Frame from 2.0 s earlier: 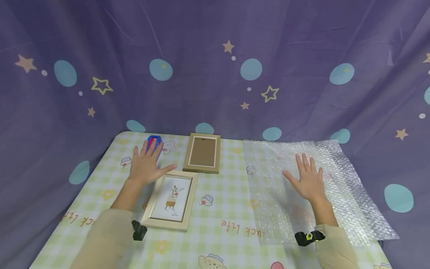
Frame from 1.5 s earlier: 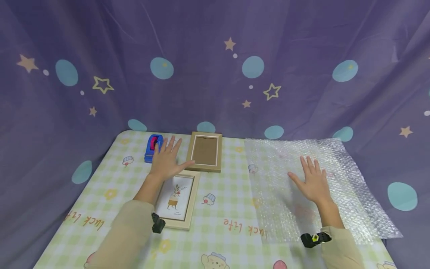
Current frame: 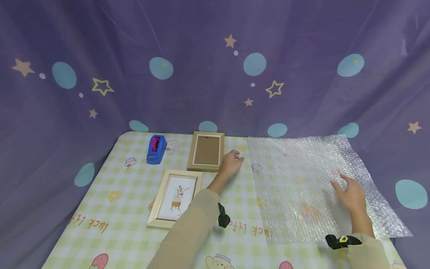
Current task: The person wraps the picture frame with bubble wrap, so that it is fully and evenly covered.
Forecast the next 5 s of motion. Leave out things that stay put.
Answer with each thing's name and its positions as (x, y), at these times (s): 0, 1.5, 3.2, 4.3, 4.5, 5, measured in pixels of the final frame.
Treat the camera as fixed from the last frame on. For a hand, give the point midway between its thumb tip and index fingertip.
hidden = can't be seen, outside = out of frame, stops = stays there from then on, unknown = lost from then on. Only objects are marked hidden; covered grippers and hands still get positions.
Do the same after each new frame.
clear bubble wrap sheet: (305, 185) (304, 186) (286, 180) (284, 185) stops
left hand: (237, 156) (253, 170) (235, 178) (232, 185) (232, 186) (229, 182)
right hand: (332, 178) (343, 187) (325, 166) (314, 169) (314, 168) (316, 165)

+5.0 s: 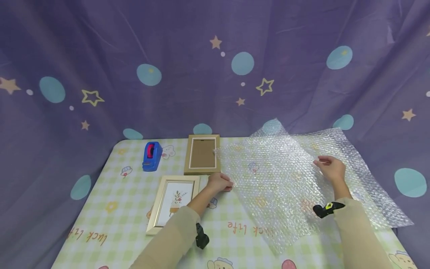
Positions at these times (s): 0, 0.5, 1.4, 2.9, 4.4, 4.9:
light wooden picture frame with deer print: (175, 204) (175, 204) (175, 204) (174, 204) (198, 188) (214, 182)
left hand: (227, 183) (215, 176) (162, 173) (153, 192) (174, 177) (190, 173)
right hand: (312, 159) (304, 157) (246, 168) (194, 196) (214, 183) (231, 176)

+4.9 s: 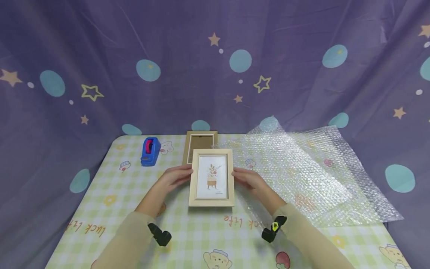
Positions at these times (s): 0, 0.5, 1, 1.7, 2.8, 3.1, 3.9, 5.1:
light wooden picture frame with deer print: (212, 177) (228, 174) (247, 168) (266, 167) (270, 168) stops
left hand: (187, 168) (203, 165) (225, 158) (243, 157) (249, 161) (248, 162) (248, 163) (246, 166)
right hand: (228, 172) (244, 168) (263, 165) (281, 165) (285, 166) (285, 166) (285, 167) (287, 173)

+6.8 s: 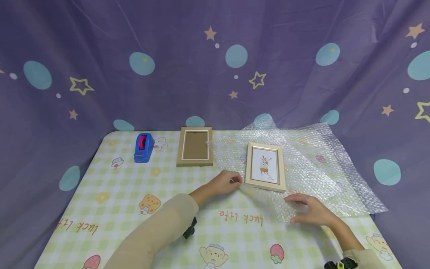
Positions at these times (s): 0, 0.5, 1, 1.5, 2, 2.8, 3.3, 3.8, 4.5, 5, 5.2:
left hand: (236, 184) (240, 186) (242, 191) (244, 182) (244, 175) (241, 175) (247, 171) stops
right hand: (283, 209) (286, 198) (285, 193) (284, 182) (282, 176) (280, 173) (278, 174) (279, 173) (279, 156) (280, 140) (279, 141)

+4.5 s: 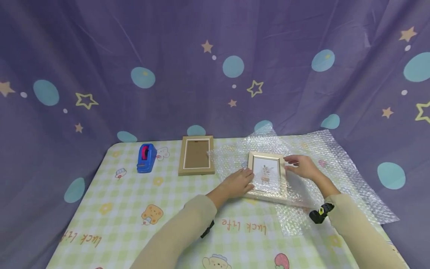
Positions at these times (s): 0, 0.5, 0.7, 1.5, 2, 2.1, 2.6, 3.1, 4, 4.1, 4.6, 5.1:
left hand: (249, 181) (249, 181) (249, 181) (249, 181) (249, 181) (248, 181) (249, 181) (248, 181) (205, 152) (205, 152) (210, 154) (211, 149)
right hand: (280, 163) (281, 147) (280, 148) (265, 145) (256, 144) (259, 145) (262, 175) (259, 183) stops

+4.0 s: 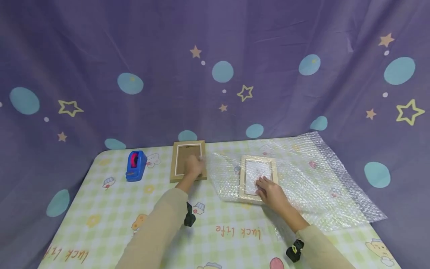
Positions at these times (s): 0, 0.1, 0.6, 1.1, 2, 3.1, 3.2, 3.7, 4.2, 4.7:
left hand: (197, 157) (197, 157) (202, 159) (202, 154) (224, 148) (251, 162) (251, 162) (251, 166) (251, 167) (233, 182)
right hand: (252, 187) (252, 186) (252, 186) (251, 188) (240, 190) (241, 191) (241, 191) (242, 192) (242, 189) (242, 188)

